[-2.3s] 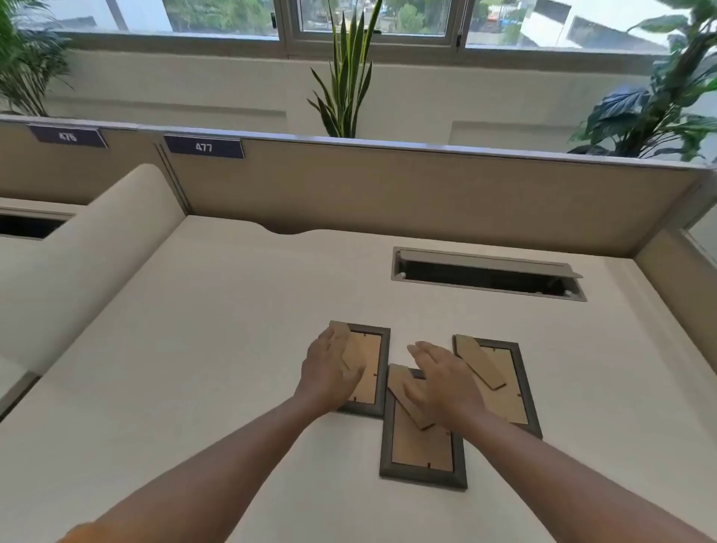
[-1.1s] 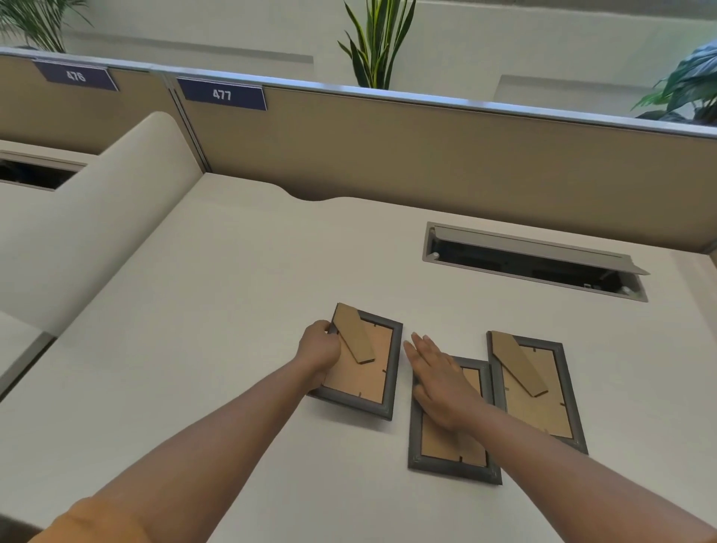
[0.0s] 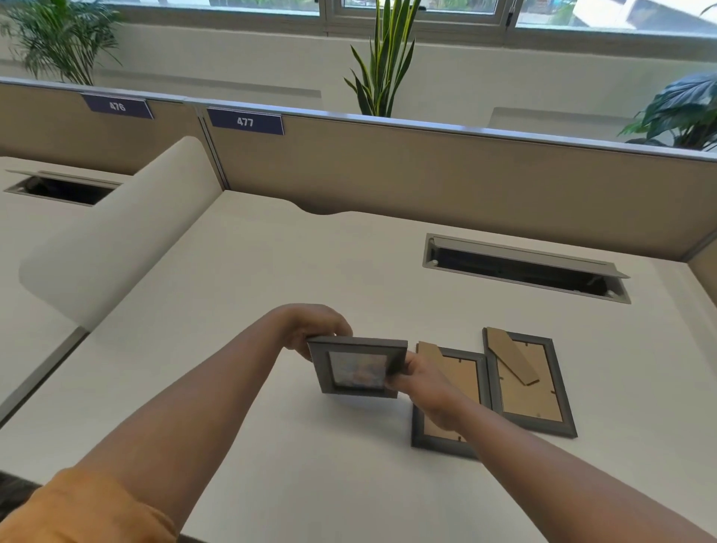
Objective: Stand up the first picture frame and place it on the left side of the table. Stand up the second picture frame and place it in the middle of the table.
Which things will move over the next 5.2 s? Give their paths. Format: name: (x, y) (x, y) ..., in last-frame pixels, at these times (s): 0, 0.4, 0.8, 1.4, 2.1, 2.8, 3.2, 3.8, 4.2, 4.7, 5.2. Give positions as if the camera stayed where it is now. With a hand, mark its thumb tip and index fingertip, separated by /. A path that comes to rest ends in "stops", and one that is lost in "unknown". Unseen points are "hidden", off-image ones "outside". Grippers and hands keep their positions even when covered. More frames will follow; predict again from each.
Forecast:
black picture frame with colorful flowers: (358, 367) (354, 373) (348, 370) (343, 371) (362, 369) stops
brown picture frame with birthday card: (451, 397) (451, 397) (451, 397) (451, 397) (451, 397) (451, 397) (462, 404) (463, 386) (464, 383) (452, 376) (455, 379)
left hand: (340, 344)/(344, 351) (368, 330)/(345, 348) (358, 330)/(351, 342) (352, 327)/(345, 338) (430, 321)/(428, 321) (441, 382)/(430, 377) (442, 375)/(437, 368) (452, 350)/(443, 343) (496, 329)/(459, 336) (454, 334)/(444, 340) (460, 339)/(454, 346)
right hand: (383, 381)/(372, 365) (382, 391)/(366, 370) (375, 383)/(362, 365) (371, 383)/(358, 364) (441, 369)/(435, 358) (475, 422)/(467, 384) (497, 414)/(473, 373) (479, 404)/(465, 374) (475, 388)/(470, 367) (463, 382)/(458, 364) (466, 388)/(461, 365)

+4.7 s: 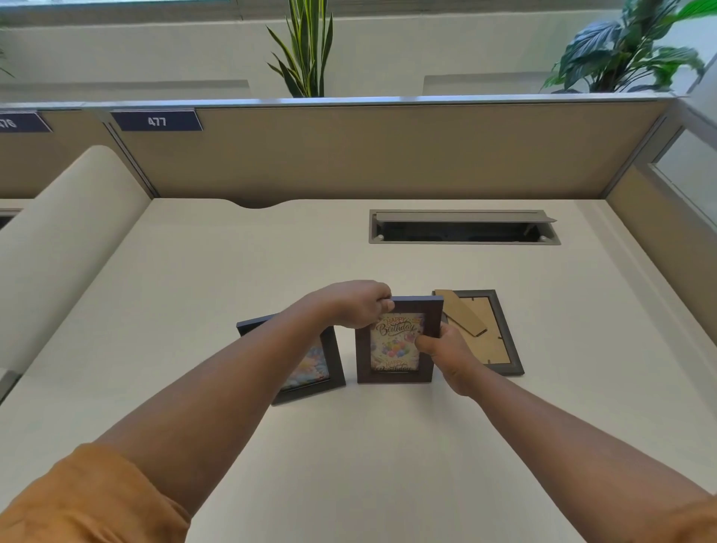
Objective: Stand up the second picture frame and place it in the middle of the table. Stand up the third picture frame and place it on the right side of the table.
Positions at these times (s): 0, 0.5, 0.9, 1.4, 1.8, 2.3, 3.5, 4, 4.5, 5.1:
brown picture frame with donut print: (478, 331) (478, 331) (478, 331) (470, 327) (471, 331) (474, 333) (513, 348) (513, 349) (513, 355) (517, 348)
left hand: (393, 301)/(386, 309) (399, 304)/(396, 313) (448, 286)/(443, 272) (489, 344)/(462, 329) (480, 342)/(460, 325) (476, 330)/(475, 321) (545, 311)/(504, 312) (496, 306)/(509, 302) (489, 308)/(497, 309) (445, 317)/(449, 278)
right hand: (414, 345)/(407, 329) (417, 350)/(410, 330) (449, 358)/(436, 342) (503, 365)/(503, 351) (494, 379)/(496, 349) (496, 380)/(500, 353) (539, 363)/(526, 345) (531, 359)/(520, 342) (535, 362)/(524, 345) (475, 317)/(481, 279)

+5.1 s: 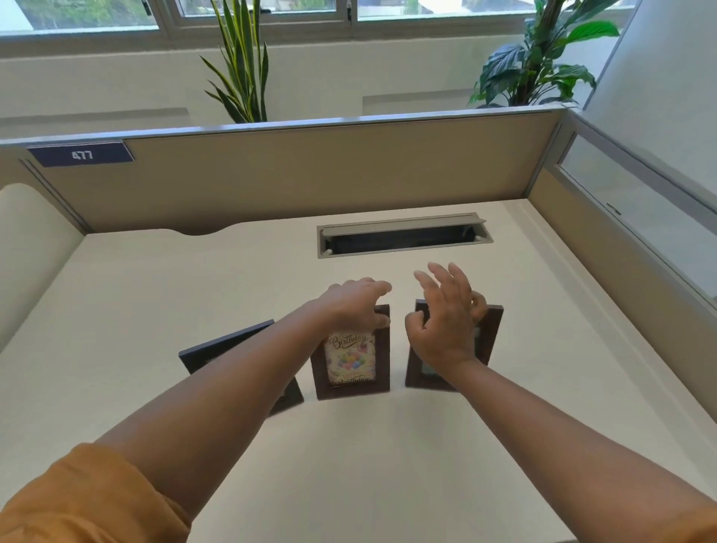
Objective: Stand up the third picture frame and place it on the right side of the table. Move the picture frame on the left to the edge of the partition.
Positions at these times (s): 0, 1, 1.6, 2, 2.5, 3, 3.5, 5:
black picture frame with colorful flowers: (230, 353) (207, 330) (176, 314) (180, 305) (183, 285) (131, 269) (114, 277) (114, 278)
left hand: (386, 319)/(387, 283) (203, 298)/(215, 292) (184, 284)/(195, 277) (183, 275)/(196, 267) (129, 225)/(134, 249) (56, 265)/(122, 260) (65, 281)/(98, 273) (67, 277)/(103, 274)
right hand: (412, 316)/(414, 280) (227, 319)/(228, 275) (207, 313)/(201, 303) (217, 308)/(205, 299) (208, 286)/(200, 277) (166, 275)/(153, 266) (140, 274)/(131, 270) (137, 275)/(128, 268)

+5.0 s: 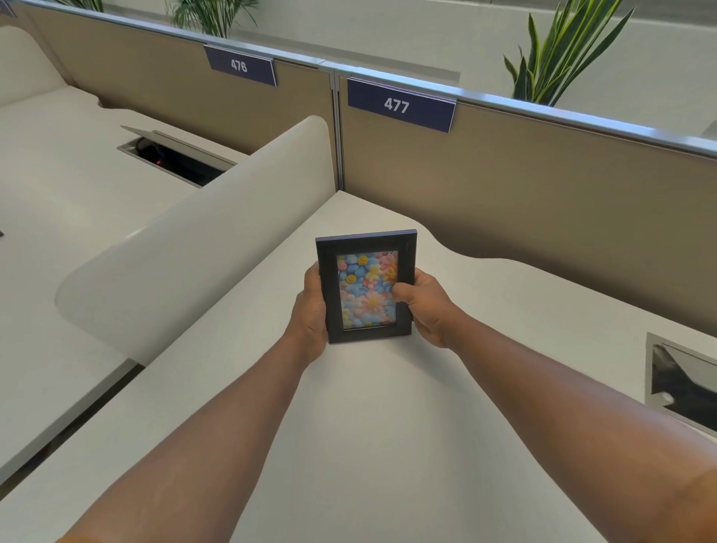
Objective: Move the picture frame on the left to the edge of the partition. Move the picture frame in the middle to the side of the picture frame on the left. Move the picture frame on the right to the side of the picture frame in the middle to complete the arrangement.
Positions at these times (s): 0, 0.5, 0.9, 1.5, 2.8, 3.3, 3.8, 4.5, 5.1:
brown picture frame with birthday card: outside outside outside outside (511, 328) (477, 290) (466, 290) (485, 301) (485, 301)
left hand: (323, 261)/(353, 270) (309, 300)/(317, 308) (632, 457)/(595, 470) outside (470, 265)/(490, 260) (444, 238)/(466, 225) (434, 240)/(451, 226) (497, 282)/(521, 236) outside
right hand: (387, 292)/(383, 277) (422, 325)/(426, 288) (684, 503)/(650, 493) outside (526, 341)/(519, 321) (488, 305)/(483, 288) (479, 304)/(475, 287) (551, 350)/(564, 298) outside

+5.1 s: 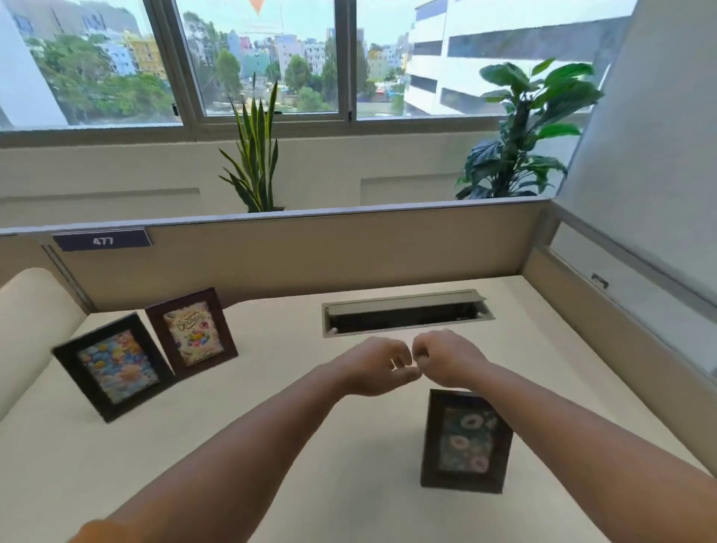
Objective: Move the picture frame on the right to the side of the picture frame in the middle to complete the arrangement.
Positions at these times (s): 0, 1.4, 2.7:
brown picture frame with donut print: (467, 441) (294, 344) (259, 307)
left hand: (419, 373)/(412, 365) (266, 314)/(282, 308) (219, 291)/(238, 279)
right hand: (421, 356)/(416, 365) (312, 357)/(306, 343) (276, 316)/(273, 308)

